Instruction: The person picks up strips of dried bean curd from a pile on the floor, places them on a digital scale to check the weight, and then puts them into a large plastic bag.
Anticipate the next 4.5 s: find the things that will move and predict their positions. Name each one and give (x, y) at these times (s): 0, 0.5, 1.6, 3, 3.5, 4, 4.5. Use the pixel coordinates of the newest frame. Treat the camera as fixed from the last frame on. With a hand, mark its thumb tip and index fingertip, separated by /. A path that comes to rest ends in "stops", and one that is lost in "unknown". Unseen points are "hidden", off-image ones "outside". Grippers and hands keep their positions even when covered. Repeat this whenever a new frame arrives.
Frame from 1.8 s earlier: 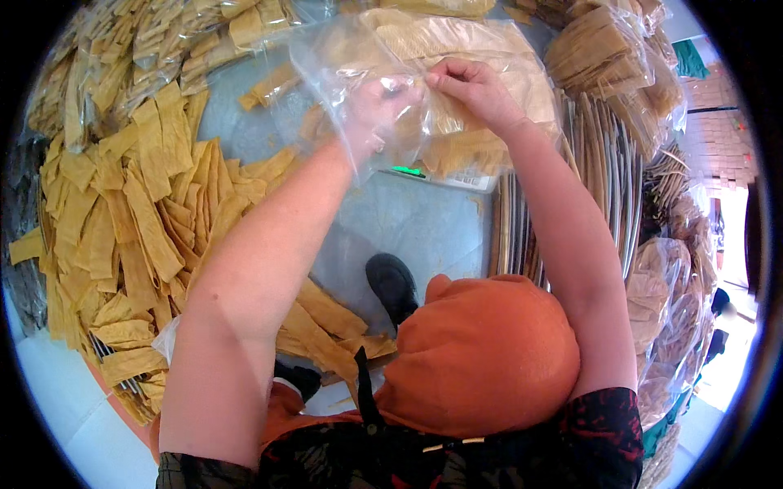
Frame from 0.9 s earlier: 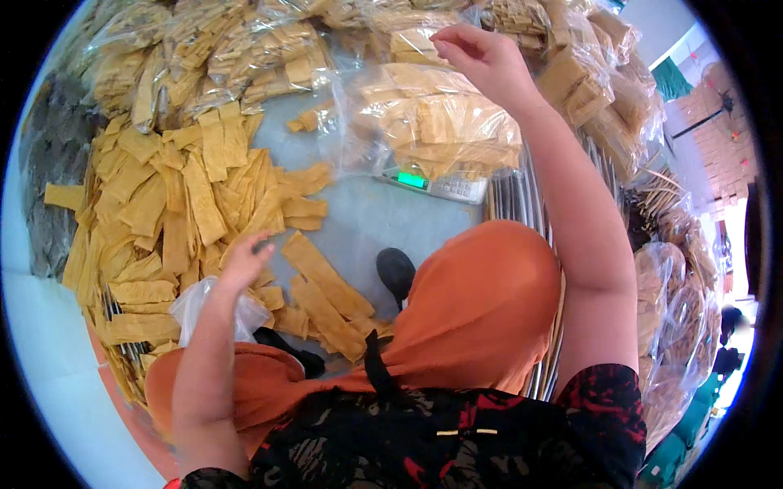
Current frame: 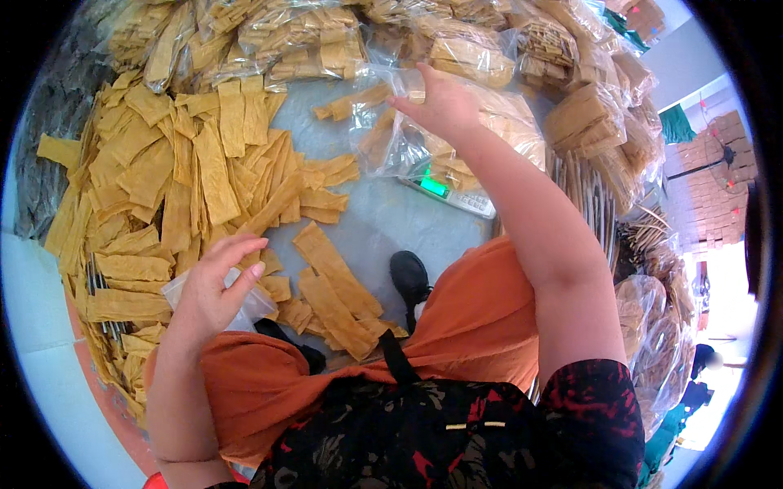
clear zip bag filled with dried bean curd strips: (471, 132) (461, 128) (288, 235) (337, 256) (333, 261) (316, 268) (303, 277)
left hand: (258, 269)/(261, 245) (256, 273)/(257, 248) (161, 236)/(200, 230) (219, 152)/(235, 147) (201, 160)/(211, 153) (151, 206)/(159, 198) (118, 222)/(125, 212)
right hand: (396, 101)/(424, 64) (418, 87)/(424, 87) (381, 158)/(389, 160) (428, 349)/(420, 335) (414, 354)/(415, 333) (506, 263)/(504, 255) (520, 236)/(521, 235)

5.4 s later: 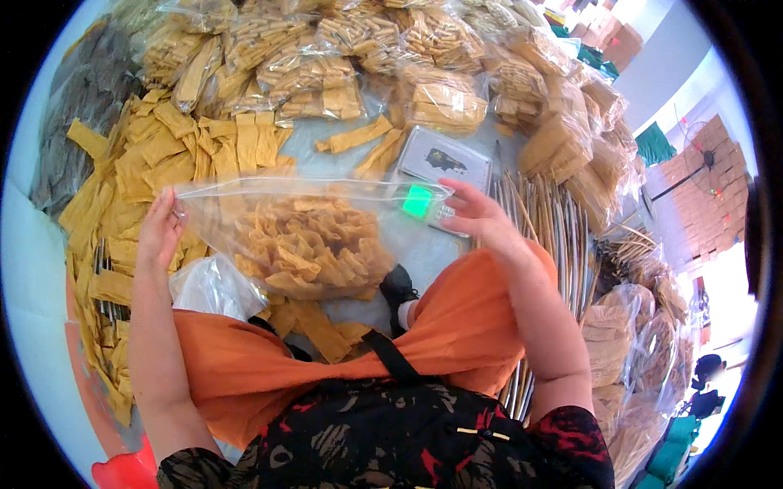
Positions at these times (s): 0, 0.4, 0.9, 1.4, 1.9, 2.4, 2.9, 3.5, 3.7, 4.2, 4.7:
clear zip bag filled with dried bean curd strips: (306, 238) (309, 249) (311, 251) (312, 256) (312, 251) (314, 249) (343, 254) (352, 259) (353, 260) (351, 261) (341, 256)
left hand: (167, 193)/(170, 191) (163, 196)/(167, 192) (169, 203)/(176, 201) (165, 202)/(171, 202) (164, 200)/(170, 200) (169, 201)/(175, 199) (414, 229)/(409, 210) (404, 214)/(397, 208) (405, 220)/(398, 214) (399, 226)/(394, 220) (427, 231)/(426, 223)
right hand: (451, 209)/(447, 191) (442, 209)/(433, 211) (446, 208)/(442, 203) (435, 223)/(431, 208) (433, 222)/(426, 223) (436, 214)/(431, 213) (443, 220)/(436, 216) (439, 219)/(435, 218) (424, 226)/(424, 221) (437, 225)/(436, 222) (449, 234)/(451, 230)

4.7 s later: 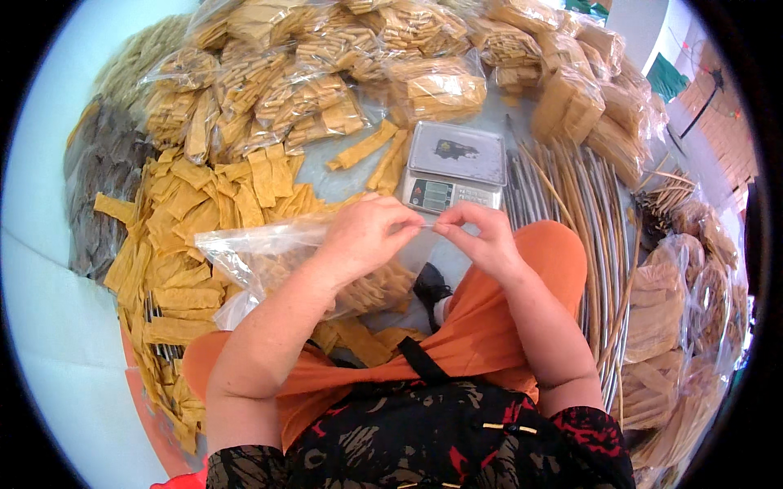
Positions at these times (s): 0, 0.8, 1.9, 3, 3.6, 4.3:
clear zip bag filled with dried bean curd strips: (336, 271) (327, 285) (306, 276) (313, 286) (321, 277) (325, 274)
left hand: (414, 232)/(413, 223) (379, 247)/(378, 241) (215, 248)/(215, 244) (223, 251)/(230, 250) (206, 252)/(217, 252) (223, 250)/(232, 241)
right hand: (441, 229)/(443, 224) (457, 242)/(459, 237) (472, 236)/(472, 234) (255, 254)/(262, 246) (432, 239)/(432, 234) (389, 209)/(391, 180)

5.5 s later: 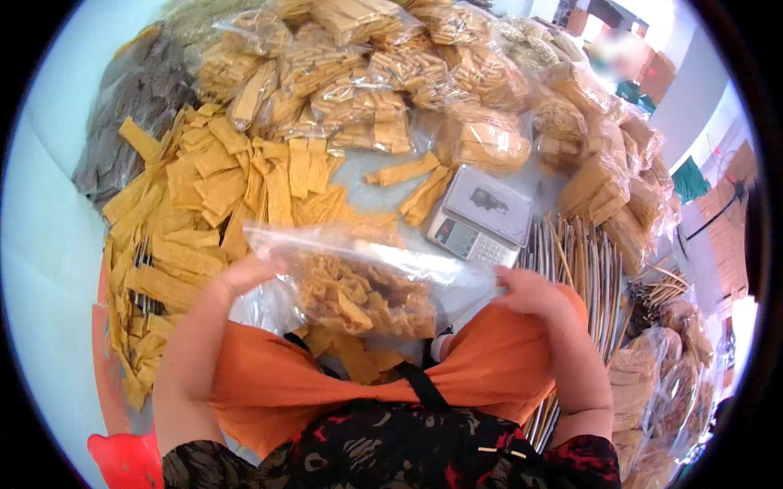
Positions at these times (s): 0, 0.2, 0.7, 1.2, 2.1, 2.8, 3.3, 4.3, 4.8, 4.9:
clear zip bag filled with dried bean curd strips: (365, 284) (381, 295) (350, 183) (281, 265) (592, 267) (600, 277) (592, 252) hidden hidden hidden
left hand: (290, 261)/(297, 240) (345, 274)/(342, 257) (124, 123)/(152, 133) (176, 361)/(192, 331) (570, 269)/(577, 252) (575, 264)/(577, 257) (580, 248)/(565, 226) (251, 213)/(252, 210) (228, 341)/(212, 331) (224, 332)/(203, 321)
right hand: (496, 299)/(495, 277) (451, 288)/(450, 266) (470, 239)/(446, 245) (415, 258)/(377, 263) (569, 332)/(550, 328) (570, 346)/(552, 343) (579, 318)/(560, 314) (452, 146)/(446, 146) (370, 226)/(365, 217) (352, 249)/(347, 239)

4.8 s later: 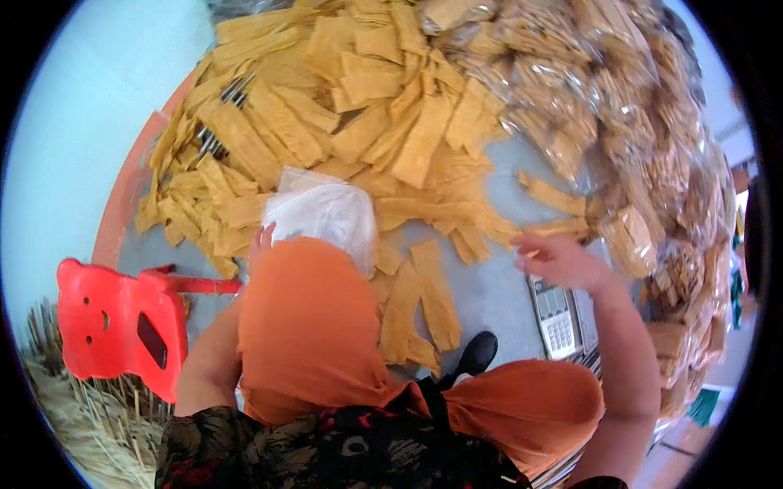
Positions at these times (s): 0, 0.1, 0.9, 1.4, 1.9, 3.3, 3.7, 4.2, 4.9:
empty clear zip bag: (321, 214) (321, 214) (277, 205) (264, 200) (299, 199) (411, 190) (427, 202) (338, 192) (318, 196)
left hand: (274, 238)/(265, 218) (277, 227)/(261, 205) (272, 166)/(266, 160) (214, 172)/(203, 159) (289, 206)/(289, 179) (393, 228)/(366, 167) (357, 158)/(363, 143) (411, 218)/(408, 208) (385, 220)/(380, 222)
right hand: (521, 265)/(518, 243) (485, 269)/(484, 247) (329, 176)/(339, 138) (333, 219)/(327, 185) (366, 231)/(366, 208) (493, 200)/(487, 203) (513, 202)/(509, 207) (409, 218)/(411, 222) (394, 231)/(395, 236)

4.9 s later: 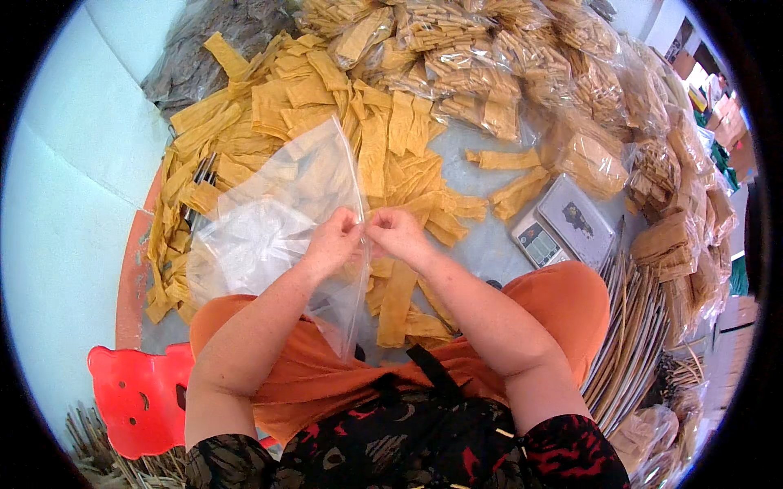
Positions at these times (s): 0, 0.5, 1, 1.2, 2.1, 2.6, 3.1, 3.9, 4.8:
empty clear zip bag: (300, 226) (309, 233) (331, 234) (337, 239) (313, 241) (337, 246) (333, 234) (383, 226) (250, 168)
left hand: (356, 223)/(354, 227) (336, 237)/(339, 236) (274, 216)/(272, 224) (295, 226)/(288, 232) (261, 204)/(260, 210) (290, 195)/(288, 196) (290, 190)/(285, 183) (332, 218)/(334, 223) (198, 197)/(213, 169)
right hand: (367, 228)/(369, 233) (394, 231)/(399, 225) (422, 217)/(425, 220) (413, 218)/(416, 208) (366, 308)/(359, 292) (362, 320)/(355, 303) (344, 326)/(332, 308) (353, 303)/(355, 299) (435, 277)/(442, 263)

